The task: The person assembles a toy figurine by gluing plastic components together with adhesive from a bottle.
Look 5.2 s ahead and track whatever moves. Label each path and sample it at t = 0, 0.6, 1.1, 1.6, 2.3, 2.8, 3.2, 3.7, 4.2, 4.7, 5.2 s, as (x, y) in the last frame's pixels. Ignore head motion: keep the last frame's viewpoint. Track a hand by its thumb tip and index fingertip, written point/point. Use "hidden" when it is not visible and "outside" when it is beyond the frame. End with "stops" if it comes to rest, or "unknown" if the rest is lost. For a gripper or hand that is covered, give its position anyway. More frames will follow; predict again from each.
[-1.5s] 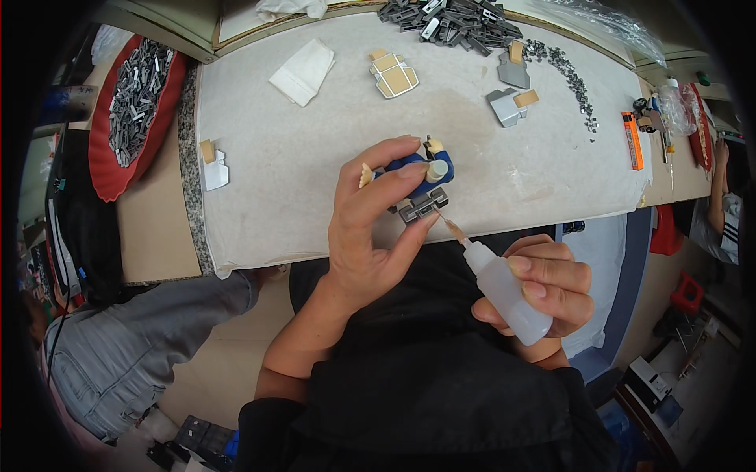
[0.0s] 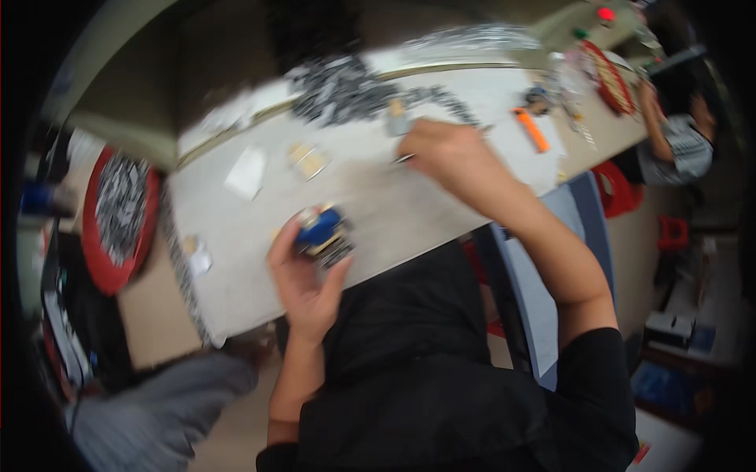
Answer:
blue and gray toy figurine: (323, 235) (328, 229) (326, 226) (328, 225) (325, 227) (322, 229) (332, 224) (342, 229) (341, 239) (338, 239) (344, 234)
gray plastic plate with tan tab: (408, 156) (326, 235) (321, 234) (319, 237) (314, 239) (315, 239) (313, 226) (326, 229) (326, 238) (321, 240) (326, 230)
left hand: (345, 261)/(290, 223) (348, 261)/(309, 209) (354, 255)/(312, 206) (351, 254)/(309, 203) (354, 254)/(317, 204) (343, 246)/(319, 203) (344, 243)/(316, 193) (341, 253)/(318, 194) (319, 228)/(322, 208) (300, 221)/(319, 201) (340, 236)/(326, 201)
right hand: (411, 167)/(407, 158) (357, 226)/(346, 211) (352, 220)/(342, 207) (354, 223)/(343, 211) (351, 224)/(334, 214) (349, 227)/(333, 216) (344, 248)/(316, 203) (346, 260)/(323, 207) (336, 272)/(322, 214) (332, 262)/(319, 211) (332, 265)/(330, 207)

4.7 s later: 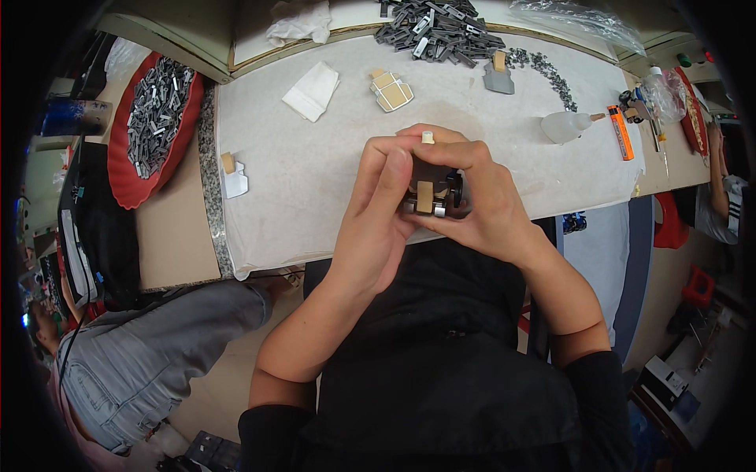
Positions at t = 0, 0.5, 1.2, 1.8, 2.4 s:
blue and gray toy figurine: (432, 184) (439, 180) (430, 174) (452, 165) (415, 175)
gray plastic plate with tan tab: (428, 179) (436, 172) (425, 164) (449, 158) (411, 168)
left hand: (397, 150)/(419, 134) (435, 181)/(426, 138) (423, 174)/(415, 133) (450, 177)/(446, 139) (407, 166)/(403, 136)
right hand: (413, 207)/(424, 146) (412, 210)/(436, 145) (408, 208)/(426, 141) (437, 201)/(458, 136) (398, 197)/(398, 139)

